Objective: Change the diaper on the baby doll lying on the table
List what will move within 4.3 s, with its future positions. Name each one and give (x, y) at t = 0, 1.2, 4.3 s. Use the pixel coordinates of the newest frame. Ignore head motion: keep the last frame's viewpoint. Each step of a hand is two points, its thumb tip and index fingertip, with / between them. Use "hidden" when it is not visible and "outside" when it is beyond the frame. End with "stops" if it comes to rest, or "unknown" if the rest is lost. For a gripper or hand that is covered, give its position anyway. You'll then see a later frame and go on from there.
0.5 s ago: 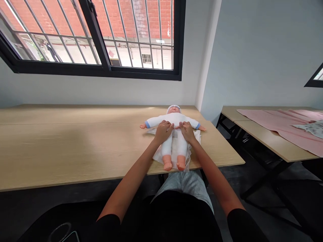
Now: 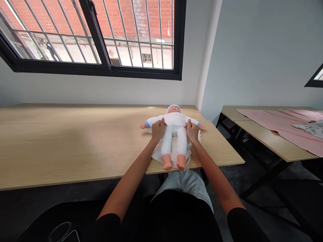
white disposable diaper: (175, 145) (175, 145) (180, 128)
left hand: (163, 119)/(166, 127) (167, 144)/(166, 130) (177, 120)/(178, 121)
right hand: (189, 119)/(184, 128) (186, 156)/(181, 155) unknown

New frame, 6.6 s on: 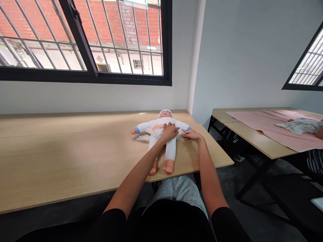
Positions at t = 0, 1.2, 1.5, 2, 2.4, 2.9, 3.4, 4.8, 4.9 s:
left hand: (178, 130)/(177, 134) (177, 131)/(177, 133) (176, 131)/(177, 131) (178, 129)/(179, 130) (181, 135)/(180, 133) (181, 138)/(182, 136) (183, 139)/(183, 141) (167, 126)/(169, 123) (167, 126)/(167, 124)
right hand: (181, 134)/(186, 138) (179, 132)/(180, 132) (181, 131)/(182, 131) (184, 127)/(186, 125) (184, 124)/(185, 123) (178, 126)/(177, 126) (171, 126)/(170, 124) stops

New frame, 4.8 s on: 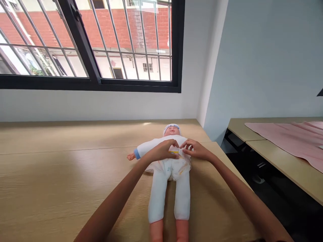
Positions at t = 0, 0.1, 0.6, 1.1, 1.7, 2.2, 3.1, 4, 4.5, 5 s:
white disposable diaper: (174, 164) (173, 164) (173, 166) (172, 165) (172, 164) (173, 164) (175, 163) (171, 167) (172, 171) (176, 168)
left hand: (177, 156)/(178, 149) (176, 156)/(177, 151) (179, 157)/(181, 157) (178, 158)/(180, 157) (154, 154)/(159, 155) unknown
right hand: (184, 152)/(181, 151) (182, 153)/(179, 152) (183, 154)/(181, 155) (180, 154)/(183, 148) (195, 135)/(196, 135) (200, 156)/(197, 151) (153, 154)/(153, 155) (160, 150)/(157, 144) (159, 164)/(160, 160) (165, 170)/(161, 160)

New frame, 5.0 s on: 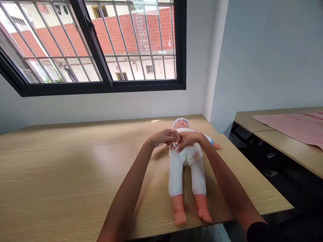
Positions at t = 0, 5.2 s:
white disposable diaper: (187, 153) (185, 145)
left hand: (178, 143)/(178, 142) (165, 138)/(162, 135)
right hand: (177, 154)/(173, 147) (198, 140)/(202, 134)

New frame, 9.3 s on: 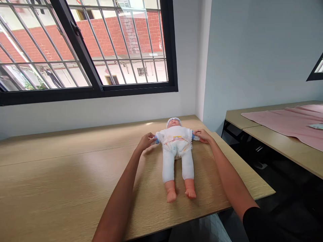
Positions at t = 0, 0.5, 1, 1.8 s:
left hand: (157, 139)/(155, 139) (152, 139)/(151, 139) (144, 140)/(142, 140) (149, 140)/(146, 140)
right hand: (192, 134)/(193, 134) (196, 134)/(201, 137) unknown

